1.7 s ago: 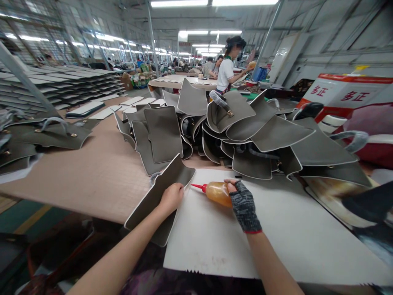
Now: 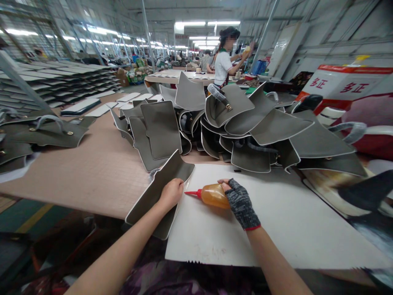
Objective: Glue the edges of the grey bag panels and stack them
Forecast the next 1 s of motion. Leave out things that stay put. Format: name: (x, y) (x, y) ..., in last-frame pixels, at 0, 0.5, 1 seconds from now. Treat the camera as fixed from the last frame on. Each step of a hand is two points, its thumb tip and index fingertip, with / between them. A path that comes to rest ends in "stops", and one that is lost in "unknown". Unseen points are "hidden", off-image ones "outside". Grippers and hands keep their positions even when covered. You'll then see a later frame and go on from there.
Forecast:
glue squeeze bottle with red nozzle: (213, 196) (212, 209) (210, 220)
right hand: (224, 183)/(219, 183) (223, 195)/(217, 195) (220, 203)/(214, 204)

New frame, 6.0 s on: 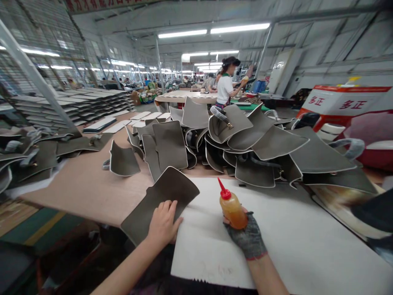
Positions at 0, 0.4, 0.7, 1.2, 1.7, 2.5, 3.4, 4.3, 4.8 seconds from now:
glue squeeze bottle with red nozzle: (232, 209) (233, 209) (232, 209) (233, 211) (223, 213) (211, 191) (211, 193) (212, 190) (213, 200)
grey bag panel: (160, 205) (157, 206) (155, 195) (101, 185) (162, 208) (161, 210) (162, 209) stops
left hand: (182, 217)/(178, 202) (168, 223)/(174, 215) (151, 212)/(158, 206) (125, 193)/(129, 193) (180, 204)/(181, 202) (185, 194)/(186, 199) stops
right hand: (241, 208)/(238, 205) (241, 208)/(237, 205) (242, 208)/(238, 205) (241, 208)/(238, 204) (235, 203)/(233, 201) (221, 182)/(218, 180) (221, 182)/(217, 181) (222, 181)/(218, 180) (222, 188)/(218, 188)

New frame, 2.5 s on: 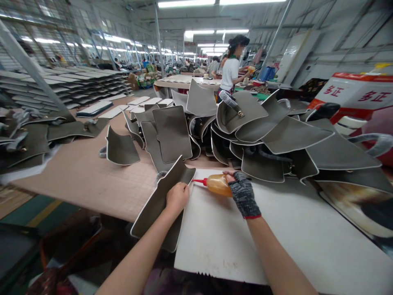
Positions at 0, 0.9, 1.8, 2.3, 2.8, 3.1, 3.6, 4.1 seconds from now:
glue squeeze bottle with red nozzle: (218, 185) (218, 187) (218, 184) (219, 194) (220, 204) (221, 211) (220, 223) (222, 228)
right hand: (230, 176)/(225, 173) (230, 176)/(224, 174) (229, 175)/(225, 173) (229, 182)/(224, 181) (230, 191)/(224, 190) (230, 197)/(224, 197) (229, 207)/(223, 207) (230, 211)/(225, 211)

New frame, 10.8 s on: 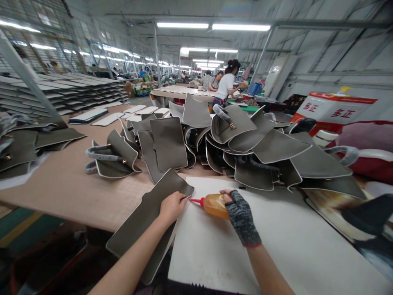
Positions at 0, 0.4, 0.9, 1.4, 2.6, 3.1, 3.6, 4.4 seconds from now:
glue squeeze bottle with red nozzle: (215, 206) (214, 216) (211, 233) (208, 248) hidden (227, 213) (227, 214) hidden
grey bag panel: (150, 223) (151, 221) (152, 219) (152, 216) (150, 222) (159, 220) (171, 217) (166, 214)
left hand: (185, 199)/(187, 200) (185, 199)/(188, 199) (187, 199)/(188, 198) (187, 199)/(188, 199) (183, 210)/(189, 206) (162, 194)/(153, 178) (181, 211)/(190, 198) (198, 219)/(204, 210)
right hand: (227, 195)/(222, 193) (225, 203)/(220, 202) (223, 217)/(217, 217) (219, 228)/(213, 229) unknown

